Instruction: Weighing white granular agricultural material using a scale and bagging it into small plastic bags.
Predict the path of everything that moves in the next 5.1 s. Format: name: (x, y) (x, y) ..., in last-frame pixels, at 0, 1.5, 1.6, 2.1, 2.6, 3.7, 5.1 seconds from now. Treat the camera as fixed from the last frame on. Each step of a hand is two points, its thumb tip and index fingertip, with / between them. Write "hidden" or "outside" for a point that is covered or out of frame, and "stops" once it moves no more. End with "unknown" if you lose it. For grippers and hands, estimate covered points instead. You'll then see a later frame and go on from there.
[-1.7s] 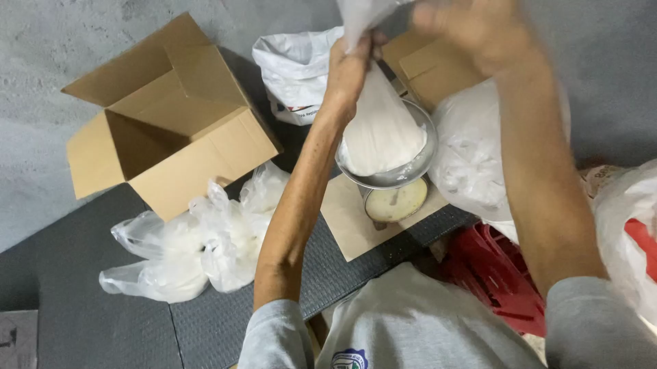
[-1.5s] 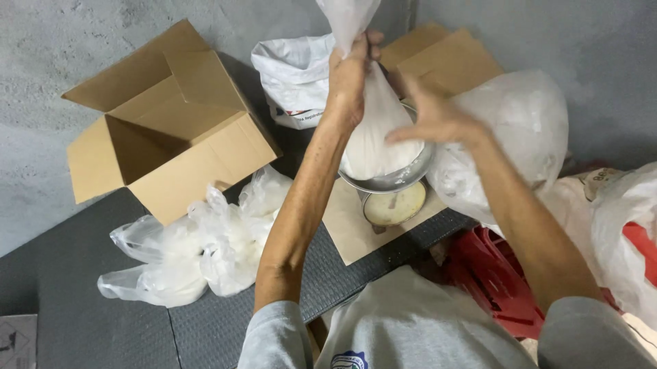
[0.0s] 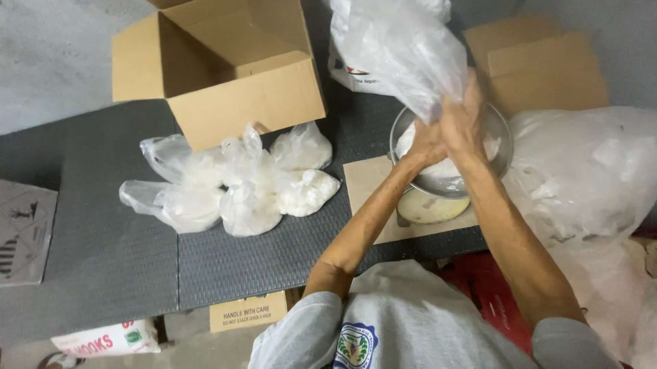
small plastic bag of white granules: (436, 149) (463, 164) (461, 164) (475, 153) (470, 141) (449, 157) (450, 139)
left hand: (472, 137)/(455, 98) (479, 151)/(477, 134) (470, 145)/(471, 129) (474, 142)/(478, 135) (479, 92)/(481, 91) (465, 156)/(456, 113) (491, 139)/(491, 136)
right hand: (446, 89)/(465, 72) (492, 117)/(483, 116) (483, 124)/(473, 127) (535, 96)/(531, 94) (580, 65)/(570, 51) (457, 113)/(451, 96) (373, 165)/(392, 138)

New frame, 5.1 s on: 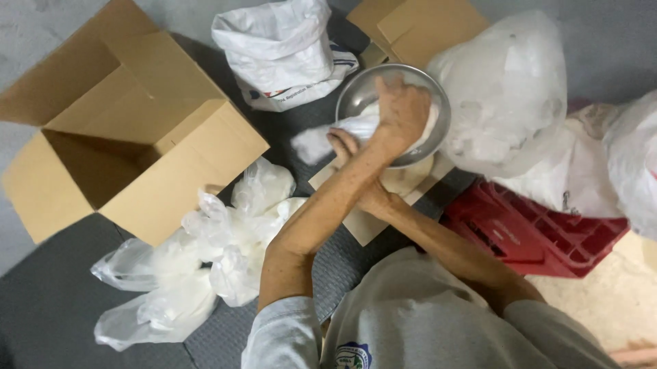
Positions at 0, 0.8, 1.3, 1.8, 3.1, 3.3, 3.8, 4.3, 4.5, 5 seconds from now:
small plastic bag of white granules: (385, 125) (370, 143) (385, 126) (403, 139) (403, 148) (402, 149) (387, 152) (392, 147) stops
left hand: (419, 110)/(417, 107) (423, 136)/(416, 122) (410, 130)/(410, 120) (396, 138)/(414, 130) (407, 115)/(397, 114) (409, 117)/(398, 114) (391, 105)/(385, 112) (392, 124)/(388, 114) (395, 123)/(396, 122) (388, 122)/(382, 112)
right hand: (326, 178)/(333, 147) (358, 176)/(349, 132) (357, 169)/(358, 154) (372, 85)/(367, 86) (419, 111)/(421, 93) (426, 101)/(441, 84) (390, 139)/(396, 126) (405, 117)/(411, 113) (405, 115)/(409, 110) (393, 123)/(399, 114)

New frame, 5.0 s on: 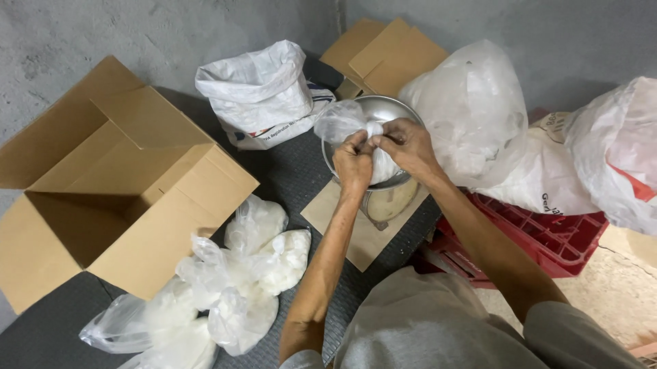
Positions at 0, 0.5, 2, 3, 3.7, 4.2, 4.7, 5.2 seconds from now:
small plastic bag of white granules: (380, 159) (388, 155) (389, 151) (392, 149) (387, 153) (392, 150) stops
left hand: (372, 138)/(365, 131) (376, 141)/(372, 136) (394, 141)/(384, 141) (387, 146)/(381, 144) (384, 146)/(379, 142) (385, 147)/(380, 146) (379, 142)/(373, 138) (383, 144)/(374, 137)
right hand: (377, 138)/(381, 130) (385, 128)/(383, 125) (400, 135)/(394, 123) (398, 135)/(400, 126) (386, 143)/(390, 131) (391, 131)/(395, 140) (393, 142)/(397, 133) (390, 157)/(389, 128)

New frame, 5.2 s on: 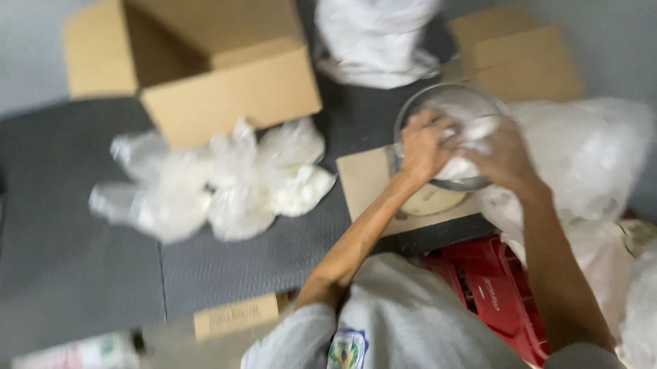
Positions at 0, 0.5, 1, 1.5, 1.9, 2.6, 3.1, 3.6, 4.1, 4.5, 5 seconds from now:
small plastic bag of white granules: (464, 149) (461, 138) (432, 140) (321, 206) (307, 219) (307, 227) (294, 232) stops
large translucent bag stuffed with plastic bags: (575, 164) (575, 164) (575, 164) (575, 164) (575, 164) (575, 164) (575, 164) (575, 164) (579, 179) (572, 169) (558, 165)
left hand: (459, 138)/(457, 125) (462, 150)/(446, 109) (425, 157)/(390, 95) (312, 214)/(299, 191) (299, 229)/(284, 205) (294, 236)/(284, 208) (394, 255)/(401, 232) (491, 301)/(507, 291) (534, 223)/(566, 212) (516, 179)/(522, 158) (503, 213)/(511, 188)
right hand: (457, 154)/(476, 127) (465, 126)/(469, 110) (445, 111)/(443, 88) (332, 202)/(327, 186) (313, 216)/(312, 209) (310, 227)/(311, 213) (400, 264)/(402, 245) (511, 287)/(513, 273) (528, 247)/(545, 234) (527, 232)/(548, 223) (518, 217)/(526, 216)

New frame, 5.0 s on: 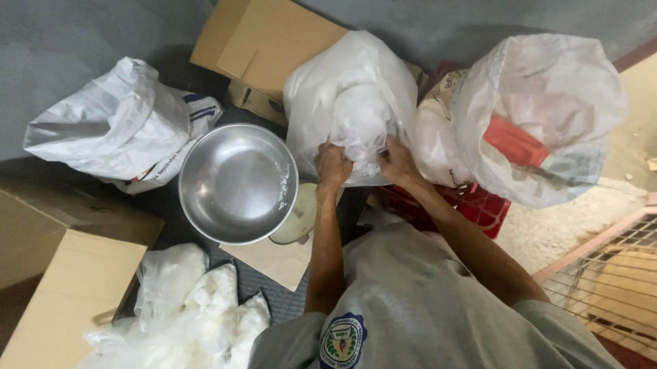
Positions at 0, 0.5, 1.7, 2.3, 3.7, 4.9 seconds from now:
large translucent bag stuffed with plastic bags: (352, 108) (362, 113) (365, 124) (362, 121) (367, 129) (364, 134)
left hand: (364, 163)/(351, 139) (357, 158)/(348, 143) (357, 152)/(350, 131) (360, 153)/(356, 128) (366, 146)/(361, 135) (344, 126)/(329, 122)
right hand: (377, 153)/(382, 144) (412, 125)/(410, 120) (400, 143)/(399, 135) (367, 135)/(356, 117) (406, 111)/(397, 103) (377, 121)/(386, 110)

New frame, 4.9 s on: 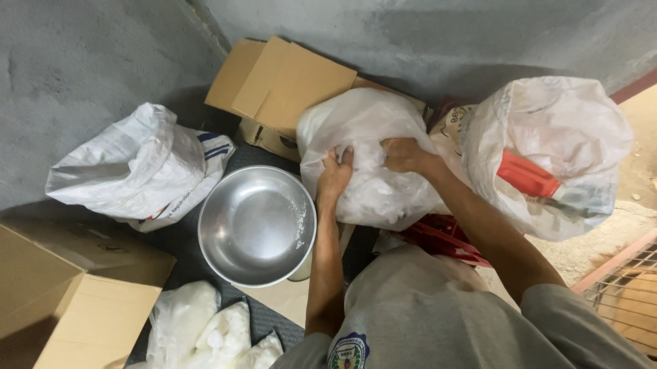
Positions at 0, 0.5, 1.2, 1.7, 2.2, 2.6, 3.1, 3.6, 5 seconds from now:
small empty crumpled plastic bag: hidden hidden hidden hidden hidden (388, 126) (381, 140) (377, 143) (404, 126)
left hand: (351, 150)/(335, 145) (342, 133)/(342, 127) (357, 158)/(360, 140) (349, 168)/(357, 152) (352, 163)/(351, 148) (378, 157)/(370, 139) (376, 151)/(366, 126) (375, 143)/(367, 128) (389, 152)/(390, 150)
right hand: (382, 144)/(391, 132) (391, 140)/(396, 140) (374, 110)/(374, 110) (360, 130)/(363, 121) (395, 123)/(394, 118) (408, 122)/(408, 113) (401, 148)/(400, 137) (396, 145)/(392, 137) (406, 125)/(406, 114)

